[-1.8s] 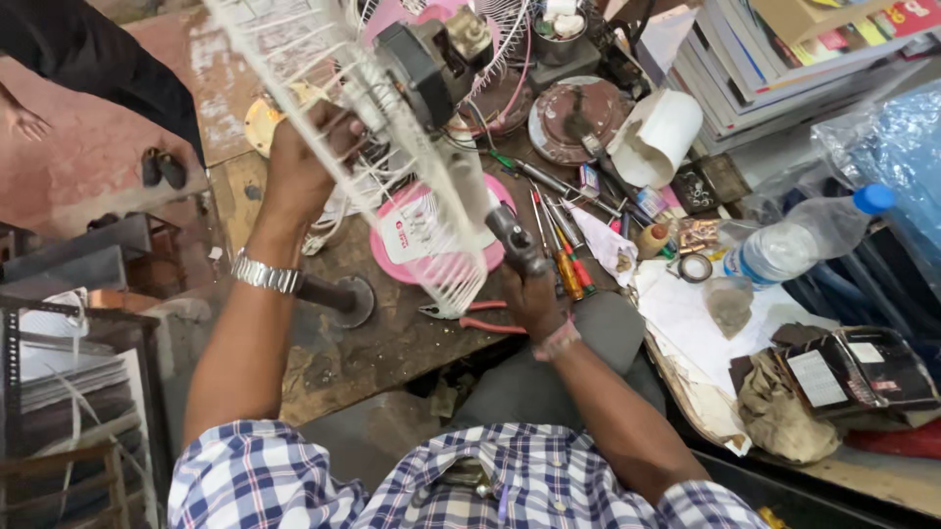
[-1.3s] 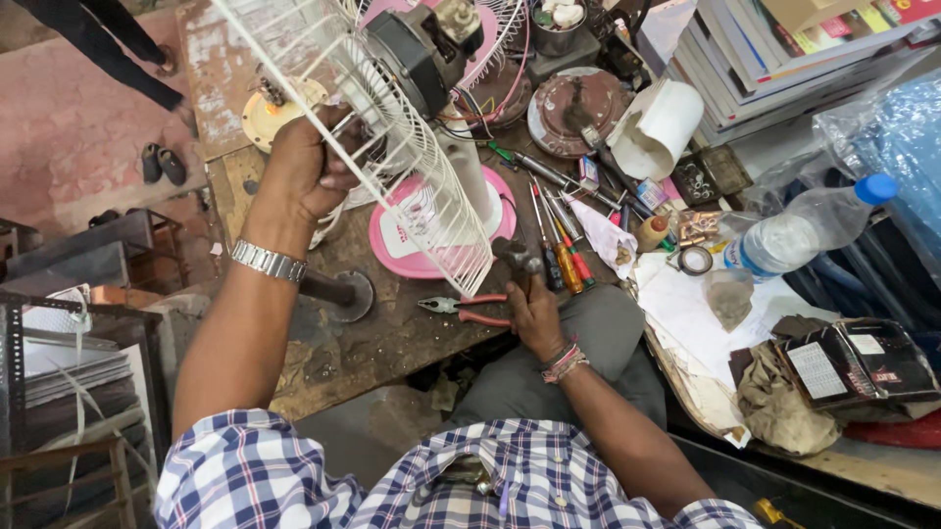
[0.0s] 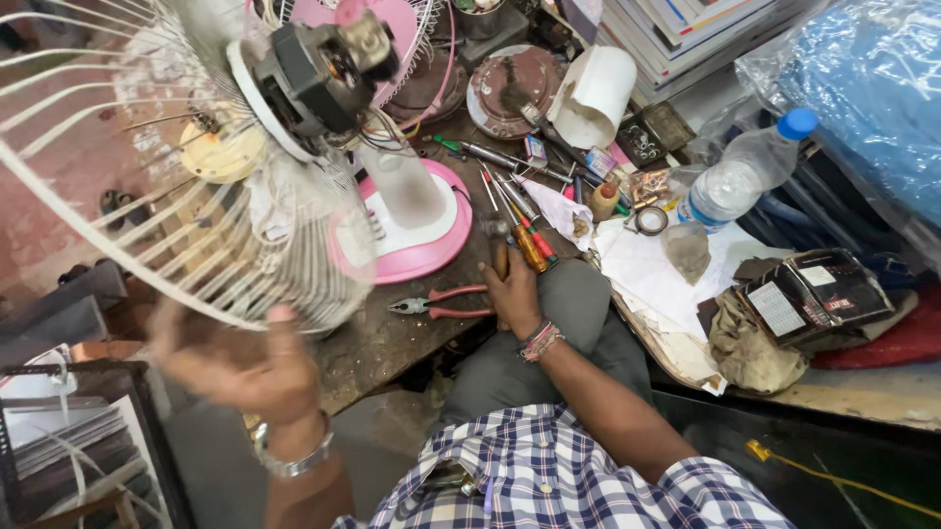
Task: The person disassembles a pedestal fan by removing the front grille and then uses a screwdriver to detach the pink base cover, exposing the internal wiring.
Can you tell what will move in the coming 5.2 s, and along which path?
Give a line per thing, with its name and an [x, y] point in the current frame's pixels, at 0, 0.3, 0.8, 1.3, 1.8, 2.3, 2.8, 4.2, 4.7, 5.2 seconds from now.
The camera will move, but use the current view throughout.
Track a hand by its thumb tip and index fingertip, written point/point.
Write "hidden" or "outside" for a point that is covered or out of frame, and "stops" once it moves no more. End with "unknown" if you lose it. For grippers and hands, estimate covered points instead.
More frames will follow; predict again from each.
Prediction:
wooden-handled hammer: [500, 256] [513, 203] [446, 61] [399, 52] [502, 242] [503, 255] stops
left hand: [275, 297]/[173, 286] [154, 236]/[28, 267] [116, 223]/[44, 225] [125, 215]/[65, 216] [276, 155]/[247, 136] [277, 137]/[256, 127] [265, 124]/[261, 137] [236, 150]/[271, 181] [289, 151]/[266, 157] [249, 143]/[259, 144]
right hand: [482, 268]/[495, 260] [499, 207]/[503, 210] [442, 45]/[433, 48] [424, 58]/[397, 39] [505, 239]/[503, 216] [503, 262]/[504, 233] stops

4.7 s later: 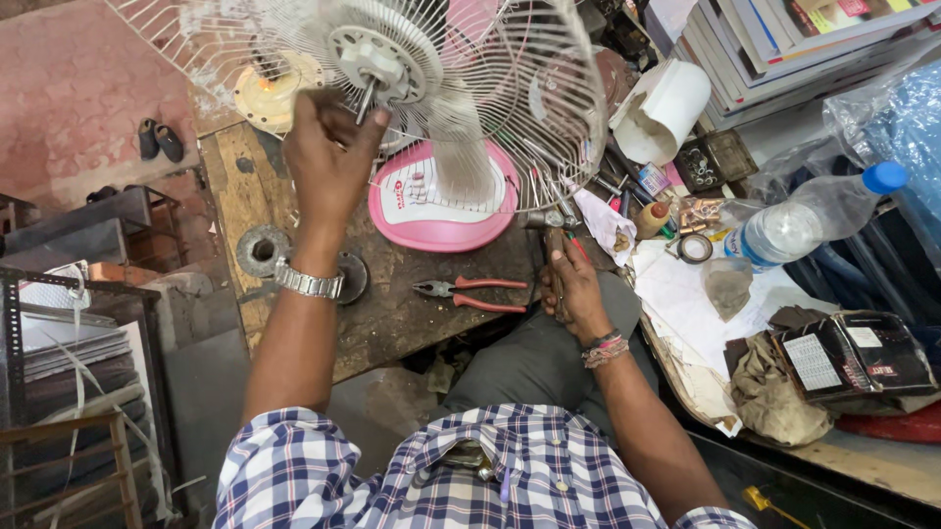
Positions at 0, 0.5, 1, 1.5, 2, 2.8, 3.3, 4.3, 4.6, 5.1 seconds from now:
pink and white table fan: [448, 112] [444, 117] [443, 110] [448, 113] [448, 118] [488, 59] [469, 82] [443, 117] [430, 117] [421, 125]
wooden-handled hammer: [556, 247] [555, 248] [559, 244] [567, 241] [566, 233] [529, 97] [507, 112] [555, 243] [552, 245] [550, 249]
left hand: [377, 105]/[351, 107] [337, 89]/[344, 92] [488, 252]/[453, 228] [486, 141]/[429, 126] [441, 183]/[431, 185] outside outside [309, 92]/[315, 94] [325, 99]/[324, 100] [300, 85]/[321, 138]
right hand: [556, 253]/[552, 233] [554, 253]/[551, 232] [551, 252]/[554, 229] [556, 251]/[556, 233] [552, 241]/[555, 220] [540, 94]/[525, 74] [514, 120]/[508, 90] [538, 259]/[559, 227] [534, 262]/[558, 228] [534, 266]/[557, 231]

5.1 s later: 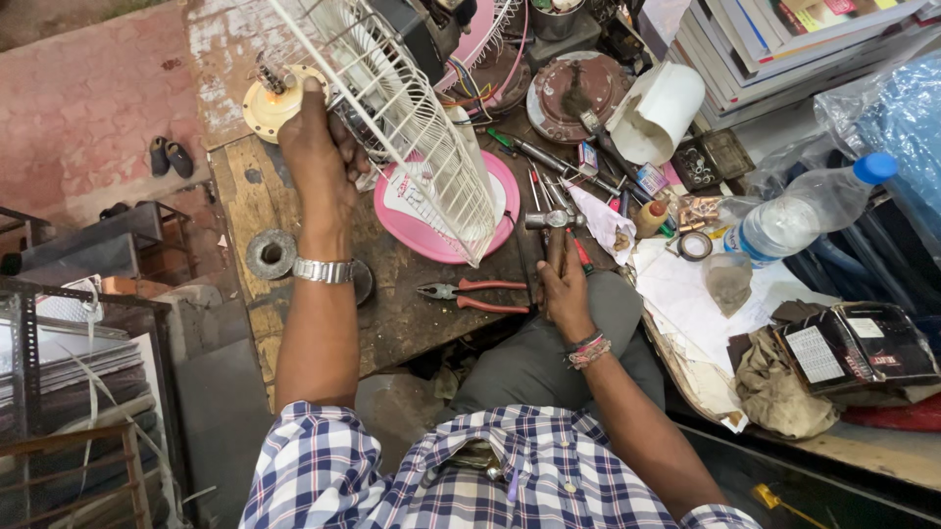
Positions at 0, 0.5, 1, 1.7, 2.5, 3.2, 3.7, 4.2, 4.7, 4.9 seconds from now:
wooden-handled hammer: [557, 247] [556, 248] [552, 246] [550, 244] [556, 189] [476, 76] [560, 250] [535, 56] [508, 43] [547, 86]
left hand: [312, 87]/[333, 139] [354, 95]/[347, 88] [347, 86]/[342, 91] [343, 96]/[341, 82] [340, 94]/[331, 83] [336, 86]/[337, 108] [350, 102]/[345, 96] [351, 93]/[340, 94] [345, 88]/[339, 91] [349, 78]/[353, 91]
right hand: [542, 264]/[564, 229] [542, 263]/[566, 230] [539, 264]/[563, 231] [537, 263]/[560, 227] [536, 216]/[575, 174] [472, 129]/[488, 42] [548, 264]/[576, 227] [517, 99]/[560, 16] [501, 88]/outside [528, 132]/[567, 48]

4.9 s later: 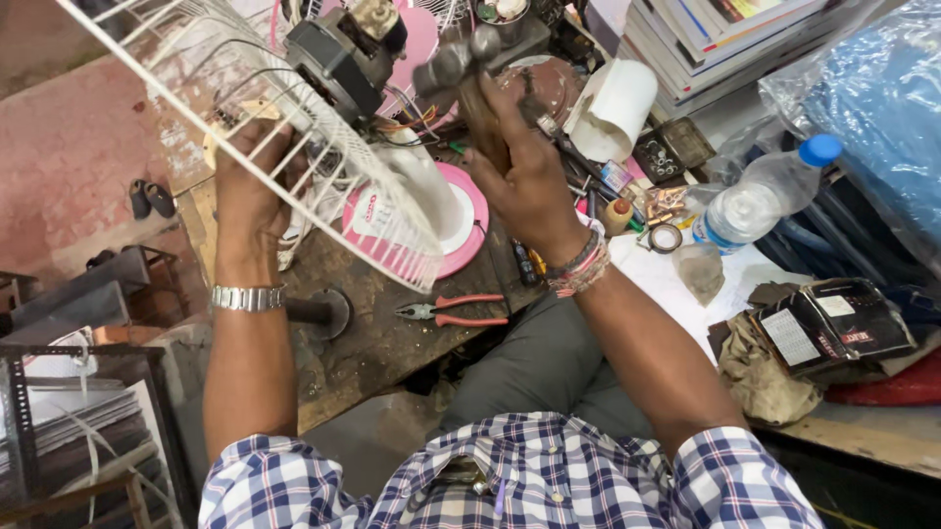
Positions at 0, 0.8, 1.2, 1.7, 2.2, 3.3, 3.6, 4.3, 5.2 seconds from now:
pink and white table fan: [391, 144] [380, 160] [373, 162] [367, 168] [372, 163] [459, 124] [374, 136] [374, 147] [422, 125]
wooden-handled hammer: [478, 110] [513, 273] [508, 271] [508, 272] [509, 273] [629, 302] [661, 314] [678, 312] [678, 312]
thin black cable: [488, 266] [488, 266] [488, 266] [488, 266] [488, 266] [488, 266] [488, 266] [488, 266] [516, 319]
left hand: [288, 120]/[294, 132] [287, 145]/[272, 131] [269, 136]/[285, 149] [284, 155]/[272, 143] [249, 131]/[280, 172] [444, 253]/[428, 242] [435, 260]/[416, 241] [431, 225]/[416, 204] [477, 265]/[439, 221]
right hand: [467, 156]/[490, 72] [502, 294]/[518, 252] [502, 296]/[519, 253] [503, 295]/[519, 252] [503, 296]/[519, 255] [607, 336]/[648, 294] [663, 348]/[667, 311] [483, 303]/[501, 260] [513, 338]/[509, 327]

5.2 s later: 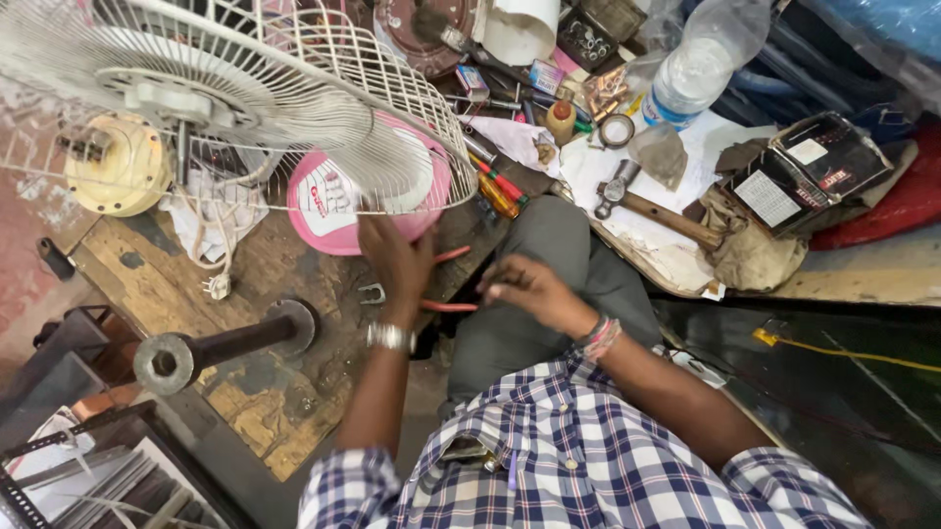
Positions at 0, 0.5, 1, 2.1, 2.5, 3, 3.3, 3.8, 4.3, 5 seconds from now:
pink and white table fan: [301, 103] [325, 113] stops
red-handled pliers: [423, 285] [427, 291] [327, 290] [327, 290] [327, 290] [327, 290] [327, 290] [327, 290] [327, 290] [365, 268]
thin black cable: [490, 272] [509, 249] [479, 273] [820, 321] [617, 370] [631, 393] [611, 382] [633, 354] [527, 383] hidden
left hand: [436, 228]/[380, 196] [440, 315]/[438, 276] [483, 284]/[493, 310] [706, 514]/[718, 456] [499, 345]/[499, 333] [548, 384]/[522, 369] [570, 412]/[553, 378] [601, 384]/[594, 368] [499, 404]/[498, 389] [358, 274]/[352, 244]
right hand: [495, 291]/[488, 280] [509, 274]/[502, 265] [482, 276]/[467, 261] [636, 370]/[633, 337] [730, 404]/[745, 374] [713, 416]/[754, 352] [679, 412]/[669, 382] [664, 396]/[666, 349] [714, 438]/[714, 430] [563, 377]/[556, 354]

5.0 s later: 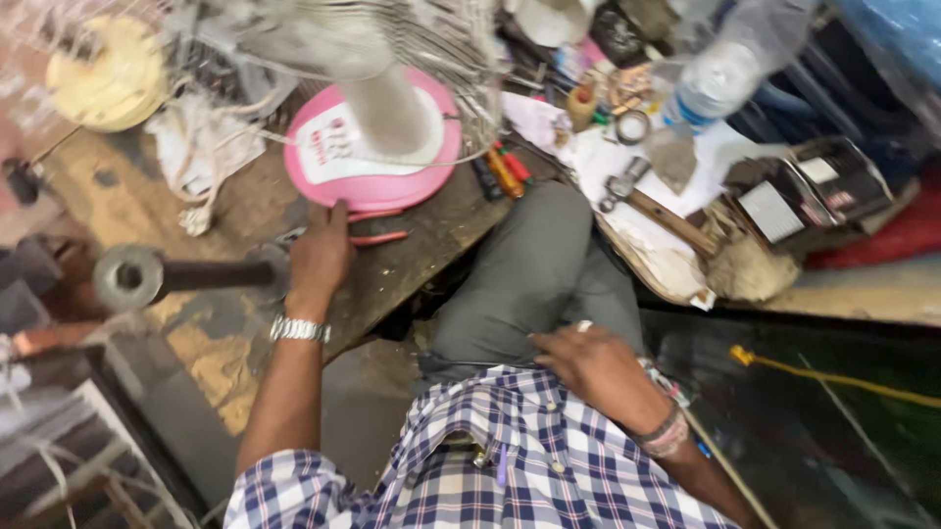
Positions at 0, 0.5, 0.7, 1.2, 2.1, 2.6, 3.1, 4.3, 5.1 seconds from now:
red-handled pliers: [356, 231] [397, 237] [489, 260] [692, 231] [689, 194] [689, 194] [689, 194] [689, 194] [709, 210]
flanged metal pipe stand: [201, 275] [201, 275] [201, 275] [201, 275] [182, 303] [197, 346] [260, 329] [570, 283] [779, 132]
left hand: [343, 239]/[340, 207] [378, 260]/[374, 231] [460, 269]/[461, 253] [589, 285]/[617, 241] [206, 293]/[148, 311] [225, 316]/[202, 324] [264, 367]/[225, 302] [603, 293]/[599, 260] [823, 162]/[814, 128]
right hand: [545, 365]/[540, 342] [554, 370]/[539, 346] [552, 338]/[558, 291] [679, 244]/[667, 237] [581, 282]/[572, 272] [479, 296]/[471, 287] [442, 286]/[434, 271] [649, 248]/[676, 185] [710, 228]/[755, 198]

